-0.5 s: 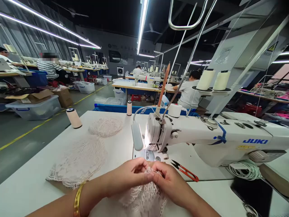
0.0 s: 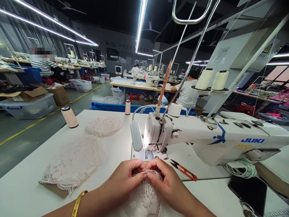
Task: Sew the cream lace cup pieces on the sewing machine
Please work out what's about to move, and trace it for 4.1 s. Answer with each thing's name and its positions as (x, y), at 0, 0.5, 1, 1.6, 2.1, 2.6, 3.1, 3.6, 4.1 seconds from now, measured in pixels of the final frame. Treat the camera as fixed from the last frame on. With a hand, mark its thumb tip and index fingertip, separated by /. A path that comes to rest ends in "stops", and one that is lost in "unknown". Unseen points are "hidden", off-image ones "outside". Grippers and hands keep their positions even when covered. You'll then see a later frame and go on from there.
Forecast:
cream lace cup piece: (145, 196) (146, 197) (146, 194) (146, 190) (146, 185) (146, 182) (146, 166) (146, 160) (146, 160)
left hand: (150, 174)/(144, 179) (149, 173)/(147, 175) (143, 166)/(142, 169) (144, 164)/(145, 172) (142, 163)/(144, 168) (142, 168)/(143, 169) (141, 166)/(142, 170) (143, 168)/(140, 170) (148, 170)/(142, 172)
right hand: (148, 173)/(147, 173) (149, 172)/(151, 177) (150, 163)/(151, 169) (155, 165)/(148, 169) (156, 162)/(149, 163) (156, 162)/(149, 160) (154, 168)/(150, 173) (155, 157)/(154, 164) (155, 159)/(153, 166)

